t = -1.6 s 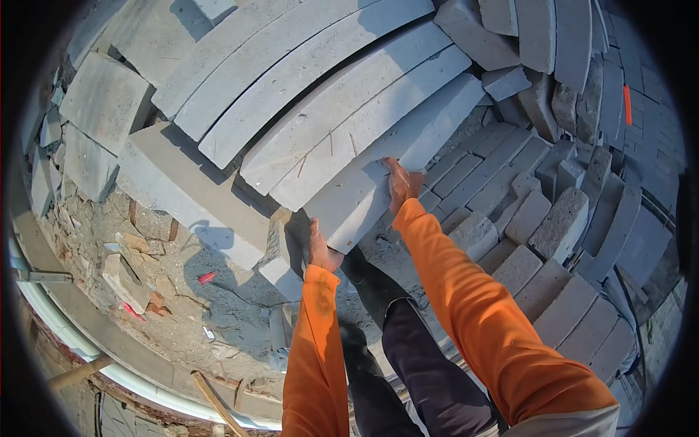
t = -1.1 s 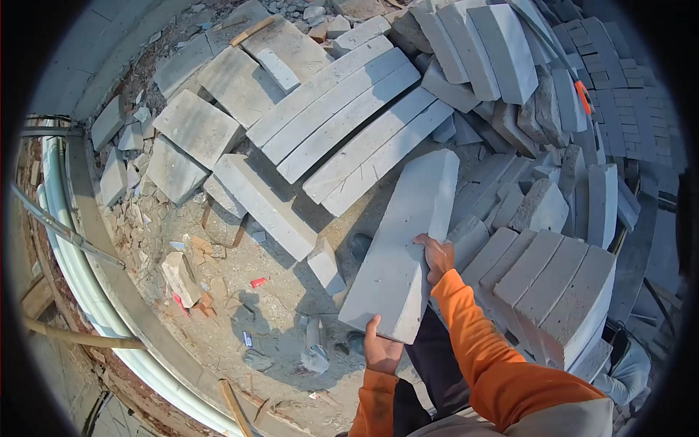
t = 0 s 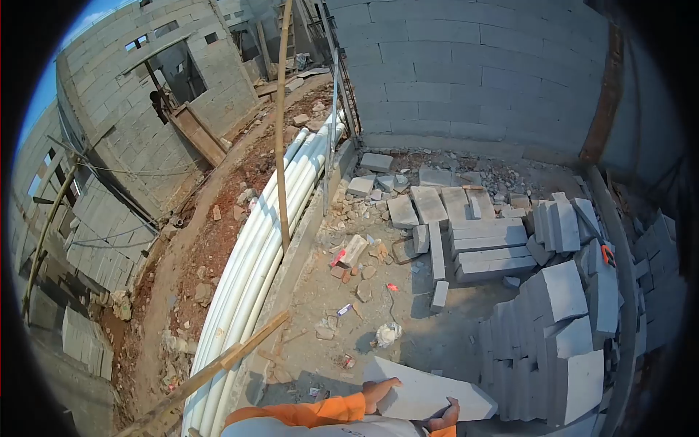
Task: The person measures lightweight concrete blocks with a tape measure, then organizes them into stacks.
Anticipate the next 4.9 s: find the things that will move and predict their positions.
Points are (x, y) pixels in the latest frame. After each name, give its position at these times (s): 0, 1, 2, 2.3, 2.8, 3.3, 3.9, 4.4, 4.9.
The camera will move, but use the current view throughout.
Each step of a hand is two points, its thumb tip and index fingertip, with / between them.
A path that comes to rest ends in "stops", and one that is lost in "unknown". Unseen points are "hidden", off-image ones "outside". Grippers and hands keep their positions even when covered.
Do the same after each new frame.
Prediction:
long grey concrete block: (428, 395) outside hidden outside stops
left hand: (400, 384)/(390, 389) outside outside outside outside (355, 432)/(357, 431) (362, 375)/(367, 378) (370, 339)/(370, 343) (416, 243)/(413, 249)
right hand: (451, 398)/(445, 395) outside unknown

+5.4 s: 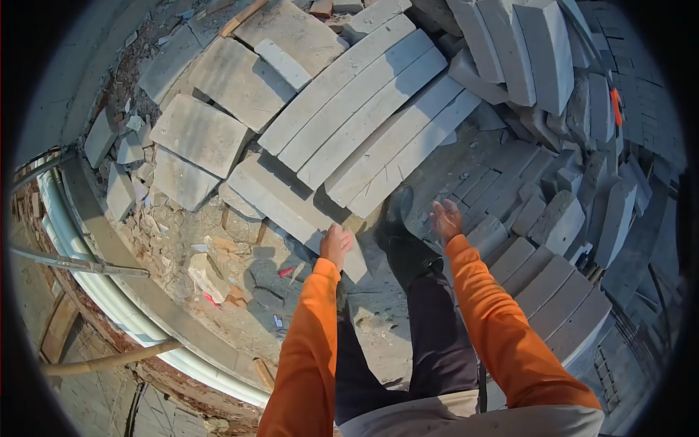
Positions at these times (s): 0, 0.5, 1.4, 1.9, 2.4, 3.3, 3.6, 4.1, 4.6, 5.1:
long grey concrete block: (415, 152) (420, 151) (419, 163) (431, 165) (423, 234) (424, 431) outside outside (497, 428) (535, 408)
left hand: (330, 223)/(341, 227) (343, 205)/(349, 207) (370, 204)/(380, 202) (413, 216)/(410, 214) (403, 325)/(383, 310) outside outside outside (508, 436)/(501, 428) (531, 419)/(522, 417)
right hand: (435, 202)/(442, 200) (420, 144)/(429, 156) (446, 158)/(451, 172) (456, 143)/(453, 155) (457, 219)/(444, 224) (428, 422)/(418, 407) outside/(450, 432) outside (493, 433)/(489, 428) (538, 411)/(531, 409)

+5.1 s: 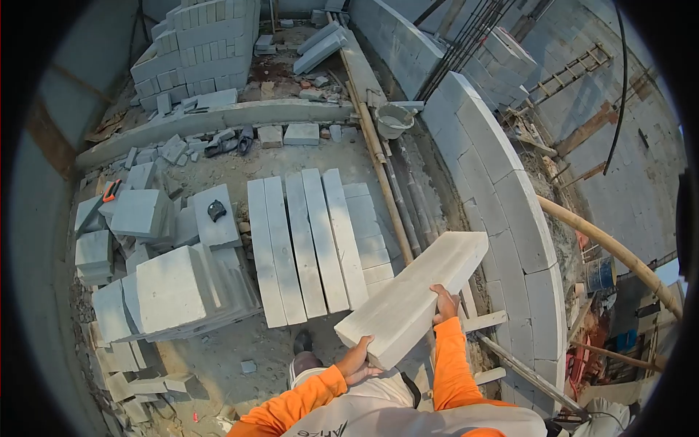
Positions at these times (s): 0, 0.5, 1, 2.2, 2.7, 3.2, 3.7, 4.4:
long grey concrete block: (413, 297) (397, 225) (364, 225) (354, 234) stops
left hand: (372, 336)/(381, 346) (403, 290)/(410, 283) (379, 291)/(382, 282) (313, 415)/(315, 409) outside outside outside (131, 378)/(136, 379)
right hand: (433, 287)/(441, 292) (399, 225)/(413, 218) (363, 229)/(375, 216) (398, 299)/(398, 302) (323, 368)/(325, 364) (245, 365)/(246, 359) (127, 369)/(131, 365) (136, 344)/(139, 337)

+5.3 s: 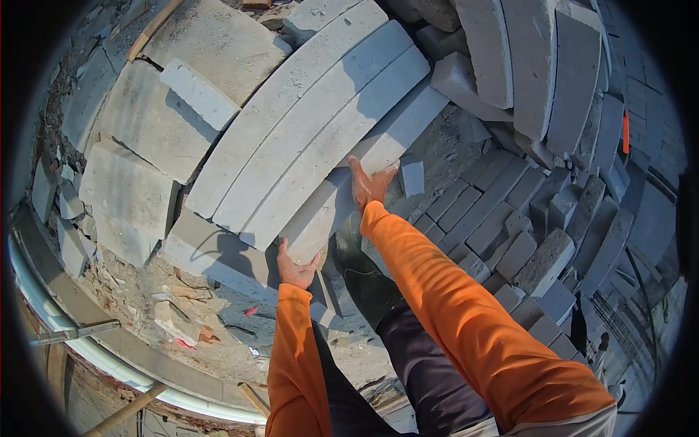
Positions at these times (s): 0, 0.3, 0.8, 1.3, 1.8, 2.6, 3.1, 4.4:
long grey concrete block: (360, 169) (363, 181) (397, 276) outside outside outside (494, 418) (531, 347)
left hand: (282, 239)/(294, 234) (300, 262)/(313, 256) (333, 406)/(342, 385) outside outside outside (507, 429)/(499, 424) (516, 382)/(519, 380)
right hand: (353, 159)/(397, 163) (365, 171)/(395, 177) (428, 281)/(438, 273) outside outside outside (502, 426)/(498, 424) (541, 358)/(541, 354)

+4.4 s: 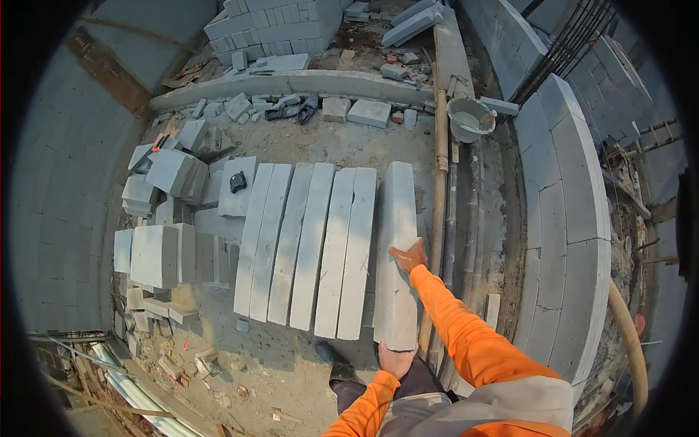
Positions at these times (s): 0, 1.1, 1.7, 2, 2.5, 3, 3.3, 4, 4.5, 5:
long grey concrete block: (396, 255) (379, 258) (395, 246) stops
left hand: (387, 336)/(398, 327) (312, 379)/(322, 373) outside outside/(253, 436) (184, 400)/(191, 400) (172, 385)/(177, 385) (132, 328)/(135, 330) (150, 285)/(144, 284) (156, 289)/(150, 287) (141, 283)/(137, 282)
right hand: (392, 250)/(417, 242) (361, 270)/(369, 265) (356, 304)/(351, 309) (332, 381)/(336, 381) (195, 324)/(200, 319) (179, 324)/(185, 325) (159, 331)/(168, 335) (144, 276)/(152, 281) (144, 278)/(151, 279) (147, 260)/(152, 264)

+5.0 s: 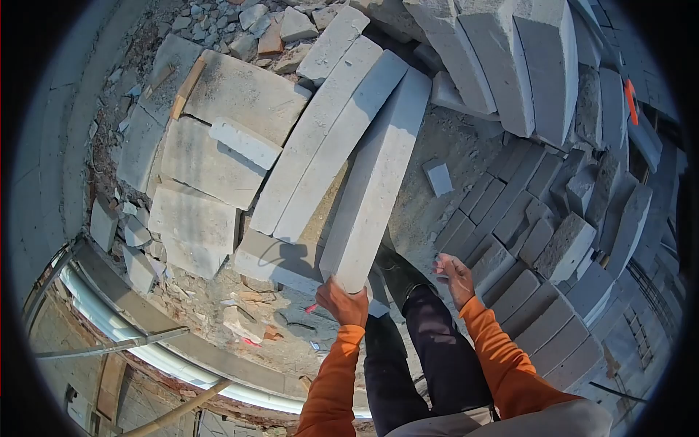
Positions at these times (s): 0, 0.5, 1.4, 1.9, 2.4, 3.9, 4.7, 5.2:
long grey concrete block: (376, 178) (398, 240) outside (500, 428) (534, 423) (569, 367) (564, 356) (569, 365)
left hand: (359, 287)/(336, 278) (382, 367)/(357, 363) outside outside outside (586, 365)/(582, 358) (573, 331)/(570, 323) (544, 383)/(544, 380)
right hand: (447, 258)/(439, 258) (365, 247)/(341, 246) (413, 432)/(390, 431) (475, 416)/(467, 413) (522, 414)/(530, 406) (569, 360)/(560, 356) (569, 357)/(560, 353) (570, 360)/(563, 359)

